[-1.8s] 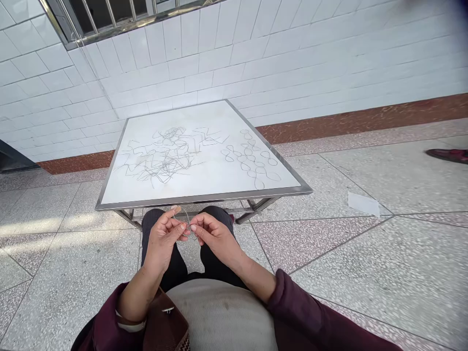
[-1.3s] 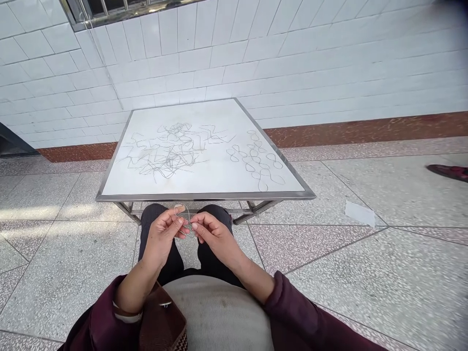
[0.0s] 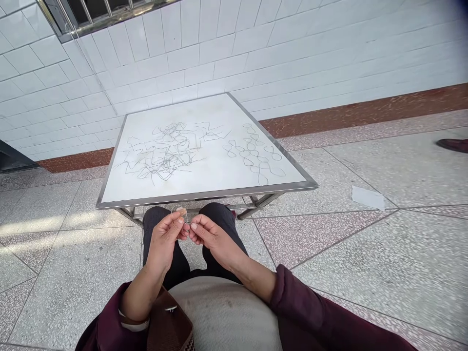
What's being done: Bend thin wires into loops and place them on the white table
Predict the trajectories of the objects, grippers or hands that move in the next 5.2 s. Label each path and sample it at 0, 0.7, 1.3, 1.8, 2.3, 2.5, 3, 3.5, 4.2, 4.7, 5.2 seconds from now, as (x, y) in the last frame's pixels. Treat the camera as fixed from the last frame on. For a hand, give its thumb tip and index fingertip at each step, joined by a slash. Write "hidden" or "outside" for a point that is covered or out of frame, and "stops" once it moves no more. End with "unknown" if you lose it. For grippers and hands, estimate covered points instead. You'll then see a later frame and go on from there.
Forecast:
left hand: (184, 217)/(185, 211) (186, 220)/(189, 216) (186, 220)/(188, 213) (186, 223)/(188, 217) (185, 222)/(188, 216) (186, 222)/(190, 218) (189, 224)/(193, 222) (191, 224)/(194, 219) (191, 226)/(196, 220) (191, 225)/(187, 211) (192, 230)/(187, 212)

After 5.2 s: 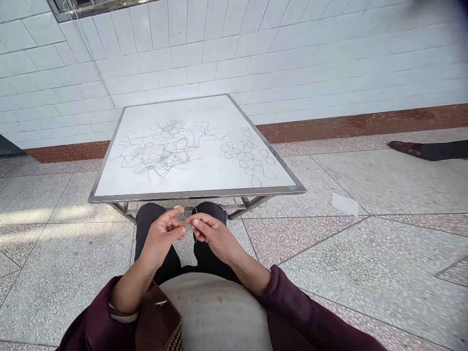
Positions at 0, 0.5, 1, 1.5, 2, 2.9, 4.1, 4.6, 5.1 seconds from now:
thin metal wire: (191, 215) (190, 217) (192, 214) (201, 206) (203, 205) (202, 207) (233, 168) (231, 162) (231, 162)
left hand: (188, 228)/(183, 209) (189, 228)/(184, 211) (187, 223)/(184, 211) (198, 222)/(191, 209) (192, 212)/(193, 209) (185, 219)/(183, 200) (183, 220)/(182, 211) (176, 217)/(175, 210) (164, 220)/(163, 214)
right hand: (192, 220)/(188, 222) (189, 224)/(187, 224) (190, 221)/(190, 225) (199, 207)/(200, 212) (204, 206)/(202, 210) (202, 215)/(192, 211) (229, 171)/(232, 168) (240, 168)/(239, 164) (230, 171)/(227, 167)

